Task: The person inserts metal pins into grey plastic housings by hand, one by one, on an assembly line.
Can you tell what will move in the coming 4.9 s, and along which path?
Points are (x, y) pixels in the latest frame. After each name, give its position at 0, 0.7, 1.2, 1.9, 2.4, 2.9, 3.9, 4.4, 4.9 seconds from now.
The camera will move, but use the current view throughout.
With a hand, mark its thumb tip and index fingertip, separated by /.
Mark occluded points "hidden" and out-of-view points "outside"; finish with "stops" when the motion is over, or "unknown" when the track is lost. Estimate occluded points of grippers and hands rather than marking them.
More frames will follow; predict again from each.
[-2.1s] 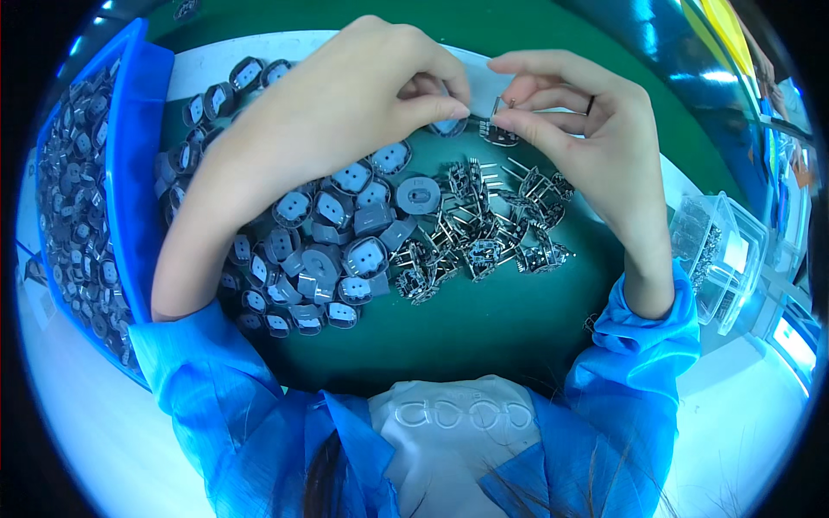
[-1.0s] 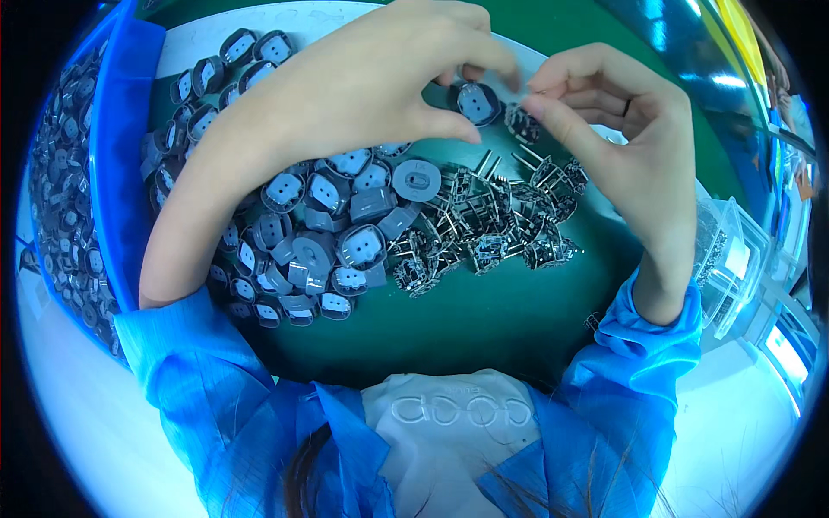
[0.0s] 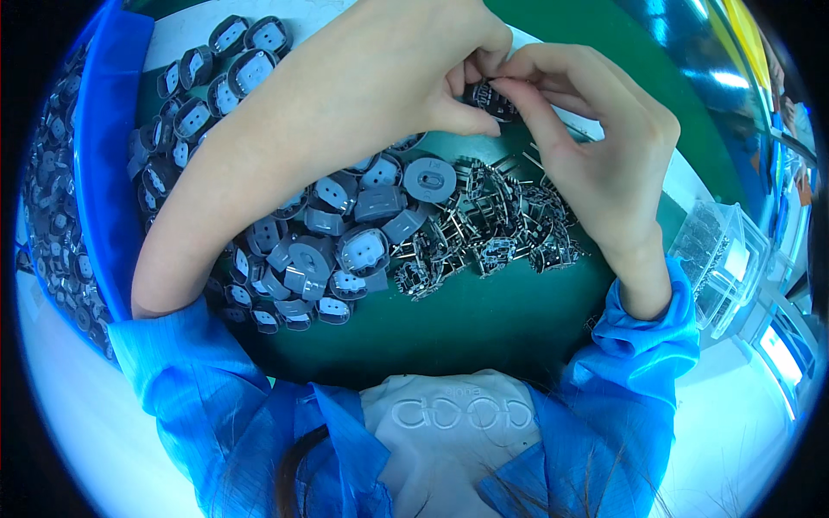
grey plastic housing: (484, 100) (491, 100) (488, 96) (498, 99) (502, 94) (498, 93) (561, 78) hidden hidden
metal pin insert: (492, 98) (499, 98) (496, 93) (503, 95) (506, 90) (503, 87) (571, 81) hidden hidden
grey plastic housing: (400, 131) (400, 131) (400, 131) (400, 131) (400, 131) (400, 131) (400, 131) (400, 131) (406, 113)
left hand: (483, 130)/(465, 84) (488, 124)/(465, 81) (510, 123)/(488, 77) (483, 125)/(478, 76) (486, 116)/(485, 66) (487, 118)/(480, 68) (584, 118)/(595, 71) outside (397, 129)/(421, 77)
right hand: (507, 86)/(511, 69) (529, 105)/(528, 78) (529, 147)/(502, 112) (581, 148)/(511, 106) (593, 152)/(511, 100) (583, 156)/(498, 104) (550, 73)/(540, 48) (547, 113)/(559, 81) (535, 162)/(537, 131)

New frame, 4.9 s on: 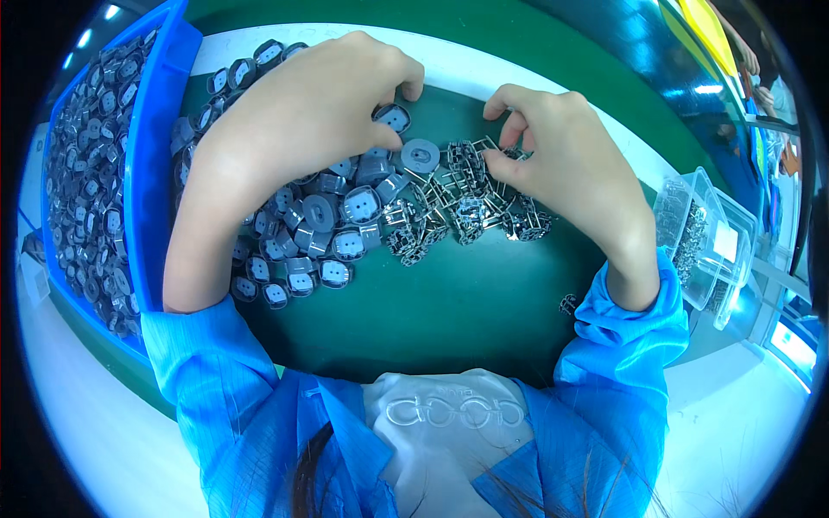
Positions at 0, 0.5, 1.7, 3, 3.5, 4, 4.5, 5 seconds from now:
grey plastic housing: (391, 120) (440, 90) (467, 79) (473, 74) hidden hidden hidden hidden
metal pin insert: hidden (495, 84) (533, 69) (482, 82) hidden hidden hidden hidden
grey plastic housing: (420, 155) (420, 155) (420, 155) (420, 155) (420, 155) (427, 160) (435, 96) (407, 98)
metal pin insert: hidden hidden hidden hidden (462, 150) (482, 114) (499, 71) (500, 70)
left hand: (384, 132)/(401, 93) (426, 113)/(454, 73) (468, 110)/(473, 55) (451, 79)/(471, 38) outside (415, 159)/(442, 139) (428, 121)/(444, 88) (404, 115)/(431, 84)
right hand: (496, 152)/(495, 128) (497, 106)/(472, 52) (539, 59)/(522, 29) (477, 77)/(455, 36) (459, 156)/(464, 139) (488, 127)/(493, 120) (488, 96)/(481, 66) (499, 83)/(485, 50)

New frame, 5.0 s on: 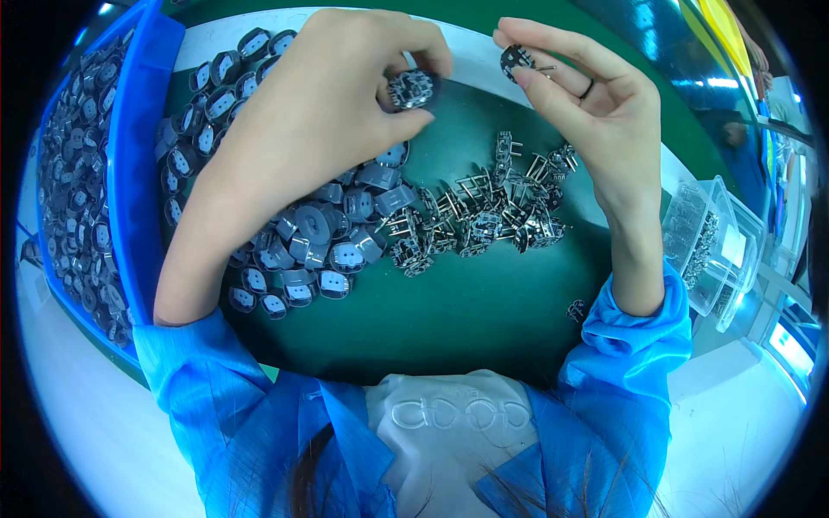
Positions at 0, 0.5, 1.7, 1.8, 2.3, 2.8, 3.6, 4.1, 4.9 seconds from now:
grey plastic housing: (411, 91) (412, 71) (460, 96) (472, 81) (474, 104) (485, 104) (466, 19) hidden hidden
metal pin insert: (518, 62) (521, 78) (473, 109) (498, 87) (482, 104) (488, 100) hidden hidden hidden
metal pin insert: hidden hidden hidden hidden hidden hidden (453, 126) (459, 105) (462, 102)
left hand: (407, 108)/(438, 74) (450, 89)/(451, 80) (469, 134)/(474, 74) (477, 124)/(487, 58) (469, 130)/(467, 82) (464, 117)/(474, 78) outside (358, 11)/outside (403, 116)/(427, 75)
right hand: (516, 77)/(501, 38) (502, 87)/(488, 60) (490, 98)/(488, 68) (508, 91)/(510, 62) (510, 97)/(506, 73) (517, 103)/(511, 76) (499, 70)/(498, 26) (461, 131)/(469, 115) (480, 104)/(472, 82)

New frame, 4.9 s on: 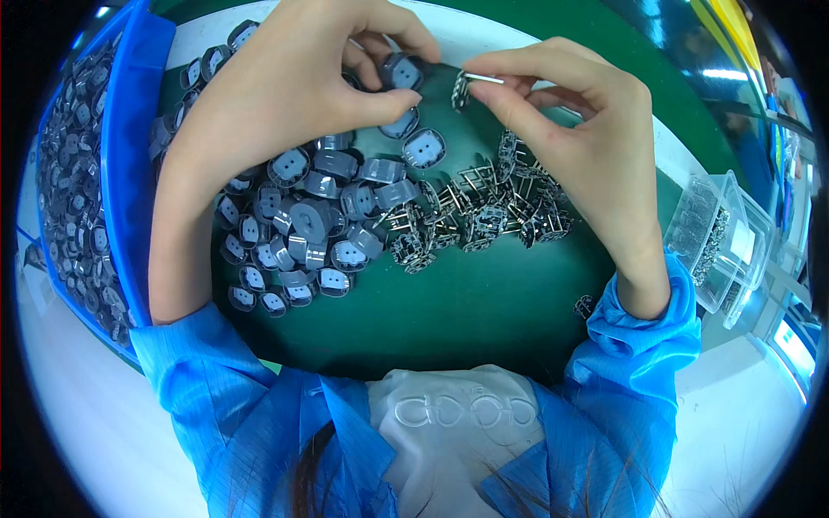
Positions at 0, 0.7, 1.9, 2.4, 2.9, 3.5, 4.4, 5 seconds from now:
grey plastic housing: (403, 73) (464, 83) (475, 71) (490, 71) (486, 96) (482, 98) (478, 74) hidden
metal pin insert: (464, 88) (481, 86) (481, 73) (499, 73) (498, 98) (486, 95) (492, 83) hidden
left hand: (402, 104)/(426, 61) (455, 123)/(465, 59) (445, 82)/(463, 33) (457, 105)/(467, 43) (449, 123)/(465, 64) (461, 126)/(472, 75) (458, 90)/(473, 50) outside
right hand: (483, 91)/(475, 67) (508, 78)/(508, 57) (497, 71)/(495, 26) (512, 56)/(509, 31) (518, 78)/(512, 56) (508, 89)/(505, 65) (484, 79)/(465, 29) (494, 159)/(515, 143)

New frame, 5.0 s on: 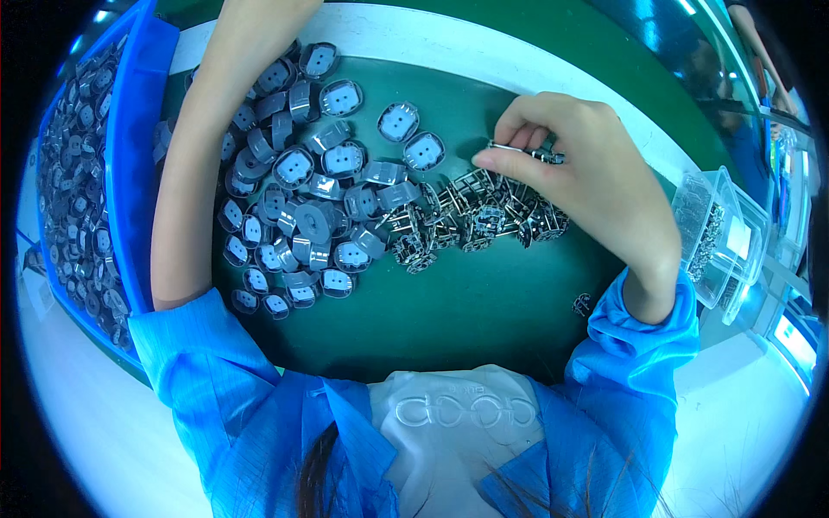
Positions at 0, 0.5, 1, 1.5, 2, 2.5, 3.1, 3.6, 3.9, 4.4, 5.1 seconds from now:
grey plastic housing: (398, 123) (409, 124) (451, 122) (458, 123) (466, 111) (476, 96) (476, 76) hidden hidden hidden hidden
metal pin insert: (499, 150) (491, 110) (484, 107) (501, 125) (479, 111) (484, 97) (489, 86) hidden hidden hidden hidden
grey plastic housing: (424, 152) (424, 152) (424, 152) (424, 152) (424, 152) (424, 152) (424, 152) (424, 152) (424, 152) (428, 153) (450, 100)
metal pin insert: hidden hidden hidden hidden hidden hidden hidden hidden (500, 140) (510, 134) (477, 102)
left hand: outside (385, 137)/(424, 106) (405, 103)/(469, 83) (424, 130)/(479, 94) (455, 136)/(459, 98) (458, 124)/(471, 82) (458, 105)/(468, 61) outside outside (421, 150)/(439, 139) (436, 115)/(458, 77)
right hand: (491, 161)/(511, 145) (495, 123)/(491, 100) (495, 94)/(499, 79) (505, 109)/(505, 84) (495, 90)/(496, 69) (500, 88)/(498, 65) (479, 87)/(459, 42) (491, 176)/(484, 142) (503, 135)/(474, 119) (521, 133)/(503, 120) (476, 94)/(479, 76)

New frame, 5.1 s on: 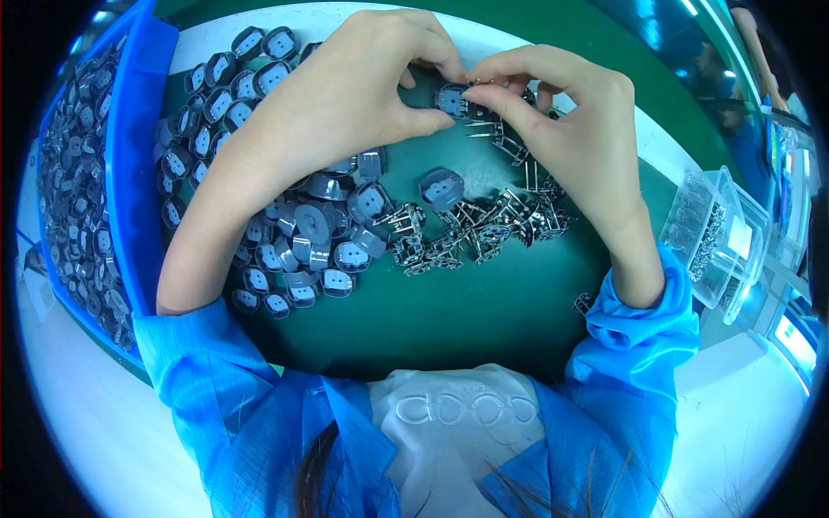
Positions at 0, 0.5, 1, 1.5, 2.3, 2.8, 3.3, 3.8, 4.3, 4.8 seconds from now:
grey plastic housing: (452, 101) (454, 103) (451, 100) (450, 97) (488, 67) (479, 53) (471, 30) outside outside outside
metal pin insert: (478, 104) (459, 104) (455, 100) (455, 96) (493, 70) (484, 53) (476, 32) (418, 6) outside outside
metal pin insert: (488, 131) (488, 131) (488, 131) (488, 131) (488, 131) (488, 131) (488, 131) (496, 129) (497, 135) (501, 111)
left hand: (438, 117)/(460, 78) (435, 119)/(455, 82) (433, 117)/(452, 75) (433, 112)/(453, 75) (454, 85)/(473, 40) (443, 65)/(461, 27) (446, 27)/(451, 7) outside outside outside
right hand: (477, 96)/(480, 78) (462, 93)/(475, 84) (468, 84)/(468, 71) (459, 88)/(476, 77) (501, 67)/(516, 47) (484, 46)/(477, 15) (490, 44)/(476, 15) (504, 138)/(494, 117) (498, 127)/(503, 122) (496, 98)/(483, 78)

